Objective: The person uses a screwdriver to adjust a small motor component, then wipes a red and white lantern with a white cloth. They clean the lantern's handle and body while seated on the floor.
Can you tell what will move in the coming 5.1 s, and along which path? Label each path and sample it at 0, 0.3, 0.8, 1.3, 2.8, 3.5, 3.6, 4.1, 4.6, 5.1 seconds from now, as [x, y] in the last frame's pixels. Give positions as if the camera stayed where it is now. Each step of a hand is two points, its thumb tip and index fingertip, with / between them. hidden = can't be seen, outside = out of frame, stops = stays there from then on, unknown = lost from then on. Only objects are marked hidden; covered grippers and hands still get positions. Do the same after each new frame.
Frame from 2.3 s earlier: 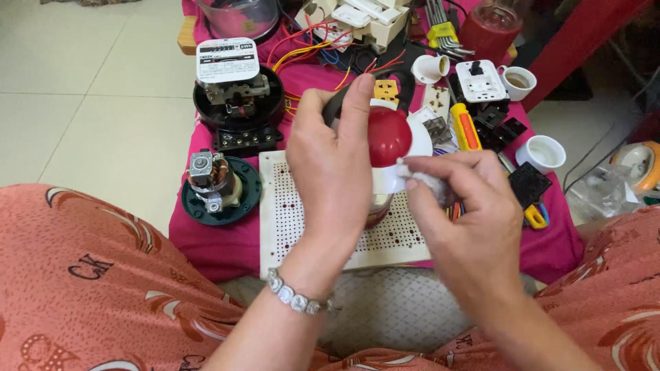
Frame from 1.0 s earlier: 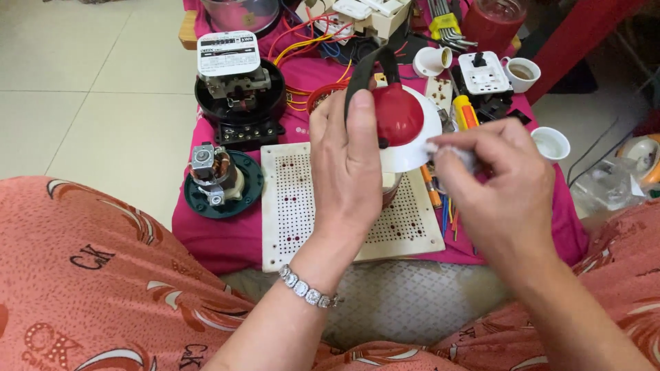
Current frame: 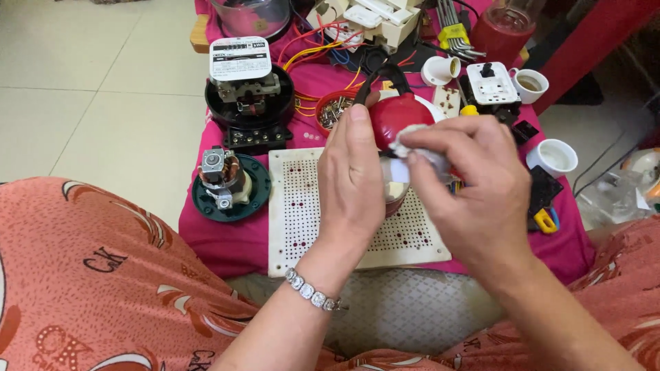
red and white lantern with black handle: [397, 139] [400, 141] [392, 139] [391, 146] [395, 143] [399, 144] [402, 144] [396, 147] [416, 147] [406, 138]
white cloth: [421, 150] [428, 94] [416, 129] [388, 97] [412, 115] [454, 110] [444, 101] [452, 157] [477, 110] [437, 185]
left hand: [356, 116]/[380, 123] [360, 118]/[378, 96] [346, 116]/[368, 110] [351, 125]/[369, 102] [345, 132]/[352, 97] [348, 131]/[352, 97] [353, 135]/[356, 100] [346, 138]/[352, 101] [429, 117]/[389, 64] [424, 70]/[389, 61]
right hand: [417, 159]/[409, 139] [416, 93]/[417, 85] [418, 138]/[399, 134] [383, 100]/[382, 102] [394, 118]/[396, 108] [449, 118]/[448, 113] [434, 102]/[439, 96] [440, 168]/[446, 149] [453, 106]/[442, 97] [419, 184]/[417, 164]

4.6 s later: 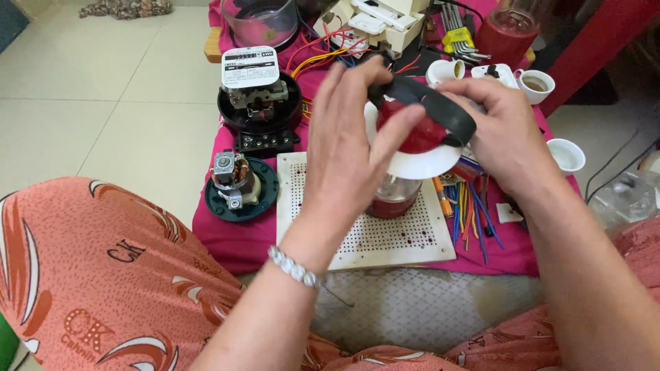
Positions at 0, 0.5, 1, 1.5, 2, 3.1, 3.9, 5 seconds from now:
red and white lantern with black handle: [409, 142] [399, 134] [400, 135] [398, 134] [398, 136] [394, 135] [397, 135] [395, 127]
white cloth: [469, 105] [431, 178] [448, 170] [466, 110] [494, 70] [466, 73] [454, 103] [414, 98]
left hand: [418, 112]/[379, 63] [412, 67]/[380, 61] [381, 78]/[363, 82] [380, 80]/[359, 79] [391, 99]/[371, 70] [382, 114]/[379, 93] [370, 91]/[367, 87] [376, 103]/[373, 72]
right hand: [445, 102]/[435, 93] [414, 178]/[411, 158] [429, 165]/[433, 151] [445, 107]/[440, 100] [482, 69]/[484, 47] [463, 68]/[448, 84] [439, 105]/[446, 94] [423, 76]/[399, 86]

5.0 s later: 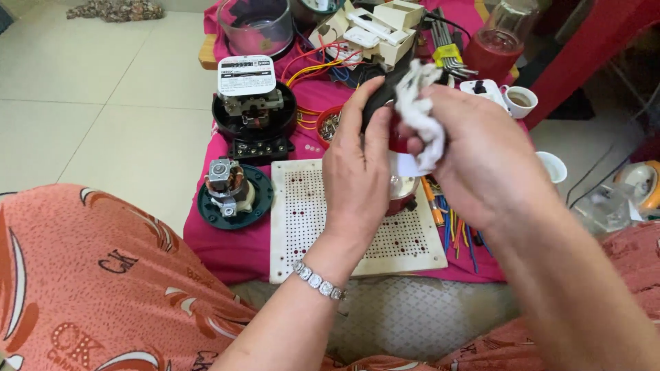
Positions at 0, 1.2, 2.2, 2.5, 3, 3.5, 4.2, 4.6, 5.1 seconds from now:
red and white lantern with black handle: [400, 139] [400, 139] [423, 138] [427, 138] [434, 137] [438, 137] [437, 145] [442, 145] [449, 146]
white cloth: [420, 111] [458, 105] [446, 118] [434, 138] [449, 129] [451, 124] [427, 118] [438, 105] [433, 96]
left hand: [383, 115]/[379, 84] [341, 106]/[371, 107] [383, 118]/[395, 89] [387, 117]/[399, 91] [398, 120]/[405, 93] [399, 122]/[407, 93] [385, 117]/[416, 135] [408, 115]/[417, 111] [426, 131]/[414, 104]
right hand: [429, 91]/[405, 99] [476, 96]/[469, 82] [444, 119]/[444, 110] [426, 139]/[426, 128] [445, 132]/[447, 121] [451, 128]/[449, 116] [420, 113]/[424, 109] [423, 99]/[427, 93] [429, 89]/[431, 79]

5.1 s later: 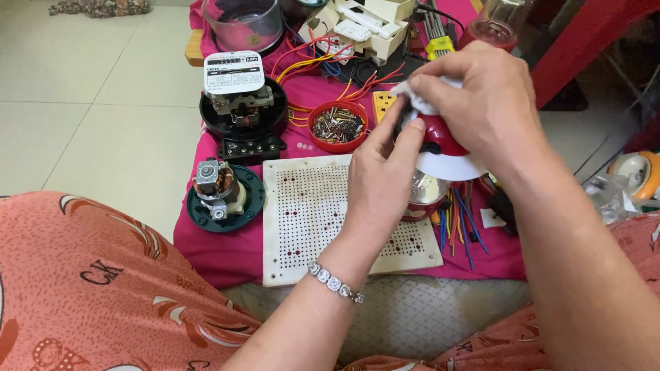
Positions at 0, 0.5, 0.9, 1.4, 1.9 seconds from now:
red and white lantern with black handle: [441, 144] [442, 142] [443, 142] [438, 151] [432, 160]
white cloth: [425, 93] [448, 79] [461, 82] [485, 113] [514, 132]
left hand: [417, 129]/[406, 101] [420, 128]/[402, 99] [420, 132]/[404, 101] [402, 118]/[400, 107] [422, 182]/[427, 123]
right hand: [421, 85]/[423, 75] [457, 78]/[456, 67] [458, 82]/[460, 70] [484, 108]/[479, 115] [532, 120]/[522, 108]

